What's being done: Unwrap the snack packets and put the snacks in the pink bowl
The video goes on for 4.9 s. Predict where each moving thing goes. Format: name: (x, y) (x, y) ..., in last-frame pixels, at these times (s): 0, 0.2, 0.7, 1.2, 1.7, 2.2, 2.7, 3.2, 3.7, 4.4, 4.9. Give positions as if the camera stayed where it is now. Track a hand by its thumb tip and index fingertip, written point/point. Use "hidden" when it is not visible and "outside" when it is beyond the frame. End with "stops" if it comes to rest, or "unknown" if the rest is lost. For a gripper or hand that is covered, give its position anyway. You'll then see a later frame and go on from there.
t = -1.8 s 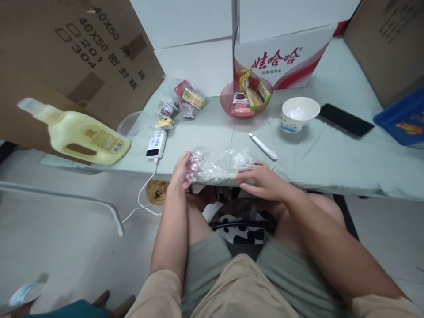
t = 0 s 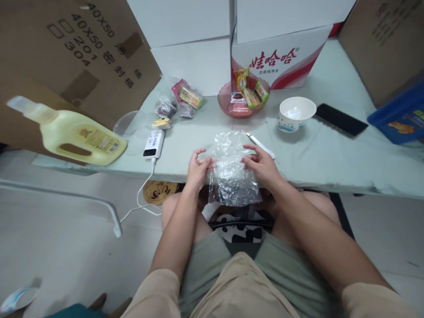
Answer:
clear plastic wrap: (232, 168) (231, 172) (230, 169) (231, 175) (227, 167) (225, 163) (226, 167) (229, 157) (229, 168) (226, 167) (275, 129)
left hand: (212, 156)/(205, 150) (220, 165)/(212, 150) (221, 168)/(219, 166) (223, 167)/(218, 166) (218, 163)/(216, 158) (212, 166)/(211, 158) (218, 168)/(211, 156) (216, 163)/(210, 156) (231, 170)/(229, 165) (225, 170)/(223, 164) (219, 165)/(217, 163)
right hand: (240, 159)/(240, 148) (240, 159)/(241, 148) (241, 165)/(239, 165) (243, 156)/(243, 149) (236, 162)/(239, 156) (238, 158)/(236, 153) (244, 156)/(243, 148) (239, 165)/(238, 158) (229, 170)/(225, 158) (230, 172)/(228, 164) (273, 138)/(285, 130)

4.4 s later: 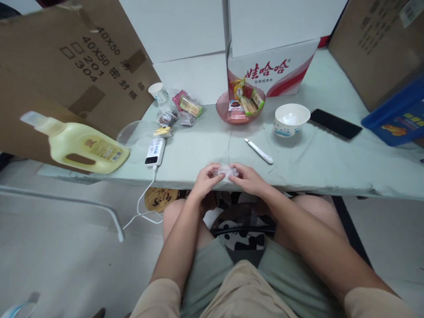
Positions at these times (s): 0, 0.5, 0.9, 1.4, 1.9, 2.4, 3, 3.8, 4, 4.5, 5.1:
clear plastic wrap: (226, 172) (272, 135) (288, 119) (290, 118) stops
clear plastic wrap: (163, 133) (163, 133) (163, 133) (163, 133) (163, 133) (163, 131) (226, 156) (215, 154) (209, 153) (218, 153) (216, 151)
bunch of yellow snack packets: (162, 132) (162, 132) (162, 132) (162, 132) (162, 132) (163, 129) (227, 154) (214, 152) (208, 151) (218, 152) (216, 150)
white utility knife: (259, 151) (259, 151) (259, 151) (259, 151) (259, 151) (259, 151) (259, 151) (254, 148) (257, 150) (233, 154) (256, 150)
left hand: (225, 175)/(223, 169) (219, 170)/(216, 169) (219, 170)/(217, 169) (217, 168)/(216, 168) (192, 157)/(191, 156) (175, 130)/(168, 128) (221, 157)/(218, 154) (209, 156)/(204, 155) (205, 155)/(199, 152) (216, 159)/(210, 150) (217, 161)/(206, 148)
right hand: (229, 177)/(227, 169) (270, 143)/(281, 135) (297, 119)/(293, 116) (274, 127)/(280, 116) (232, 172)/(227, 166) (232, 170)/(228, 166) (230, 164)/(231, 149) (256, 154)/(259, 146) (259, 156)/(263, 150) (241, 158)/(238, 158) (262, 154)/(262, 149)

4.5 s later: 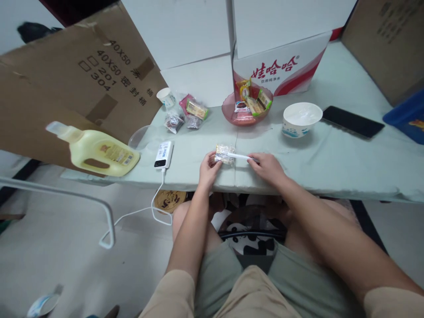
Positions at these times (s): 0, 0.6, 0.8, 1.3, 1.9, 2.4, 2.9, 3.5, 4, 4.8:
clear plastic wrap: (225, 155) (223, 153) (220, 153) (229, 162) (229, 162) (229, 157) (223, 155) (229, 161) (232, 167) (205, 161)
bunch of yellow snack packets: (225, 155) (223, 152) (220, 152) (236, 162) (237, 162) (234, 158) (230, 159) (231, 158) (248, 151) (260, 149)
white utility knife: (240, 156) (264, 152) (261, 150) (258, 151) stops
left hand: (223, 161)/(217, 153) (224, 163)/(213, 150) (228, 164)/(219, 152) (217, 153)/(216, 158) (221, 154)/(218, 158) (207, 150)/(206, 153) (224, 159)/(220, 166) (222, 157)/(221, 165) (217, 154)/(219, 160) (178, 149)/(187, 148)
right hand: (249, 160)/(245, 160) (271, 156)/(271, 150) (261, 159)/(260, 149) (243, 170)/(237, 156) (247, 163)/(240, 159) (264, 152)/(261, 151) (239, 170)/(238, 171) (241, 166)/(237, 161) (240, 159)/(244, 149) (262, 150)/(250, 145)

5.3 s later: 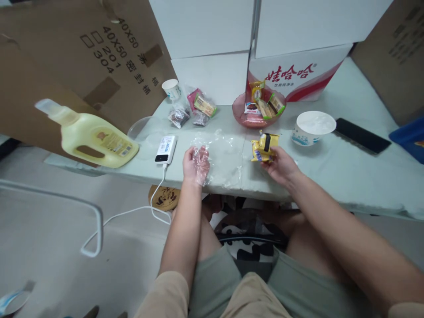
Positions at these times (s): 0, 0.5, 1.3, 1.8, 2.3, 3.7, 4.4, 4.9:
clear plastic wrap: (217, 162) (220, 159) (247, 163) (241, 162) (243, 172) (238, 176) (243, 166) (239, 167)
bunch of yellow snack packets: (264, 148) (259, 111) stops
left hand: (194, 147)/(196, 149) (198, 148)/(205, 150) (223, 160)/(220, 153) (212, 157)/(206, 151) (218, 160)/(212, 151) (217, 168)/(211, 161) (215, 155)/(212, 153) (214, 151)/(207, 157)
right hand: (269, 145)/(267, 143) (259, 139)/(261, 138) (276, 154)/(276, 144) (273, 158)/(279, 142) (271, 159)/(272, 147) (265, 172)/(268, 162) (271, 156)/(273, 146) (266, 165)/(270, 149)

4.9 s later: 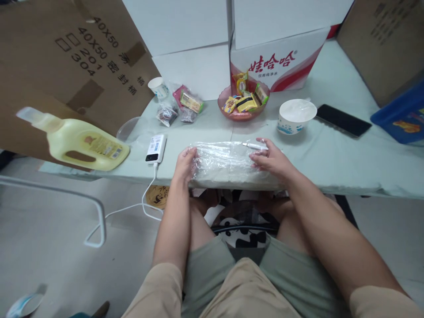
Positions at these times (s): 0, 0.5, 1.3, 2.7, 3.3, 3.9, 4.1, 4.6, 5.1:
clear plastic wrap: (224, 161) (234, 187) (235, 175) (231, 168) (231, 165) (228, 164) (227, 167) (239, 147) (230, 158)
left hand: (198, 147)/(193, 154) (213, 157)/(210, 162) (207, 147)/(213, 144) (221, 164)/(221, 163) (221, 163)/(218, 158) (213, 158)/(211, 153) (208, 157)/(210, 160) (217, 158)/(211, 153) (231, 163)/(227, 158)
right hand: (248, 157)/(254, 141) (258, 148)/(257, 140) (236, 159)/(241, 159) (242, 161)/(240, 161) (243, 157)/(241, 148) (244, 157)/(240, 152) (247, 153)/(242, 157) (248, 155)/(250, 153) (234, 162)/(236, 154)

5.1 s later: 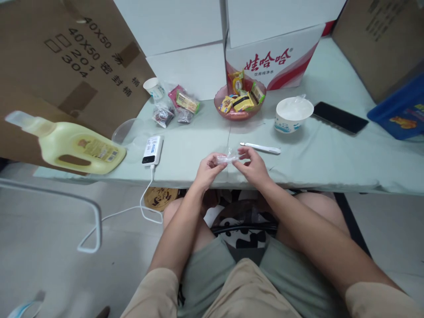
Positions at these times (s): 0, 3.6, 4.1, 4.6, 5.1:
clear plastic wrap: (227, 159) (292, 113) stops
dark snack bundle in clear wrap: (184, 116) (188, 117) (191, 126) (226, 153) (225, 152)
left hand: (229, 164)/(225, 158) (200, 124)/(196, 120) (193, 133)/(194, 139) (220, 149)/(222, 155) (220, 152)/(218, 143)
right hand: (231, 162)/(234, 154) (226, 204)/(220, 207) (231, 195)/(227, 199) (235, 154)/(236, 146) (229, 161)/(235, 147)

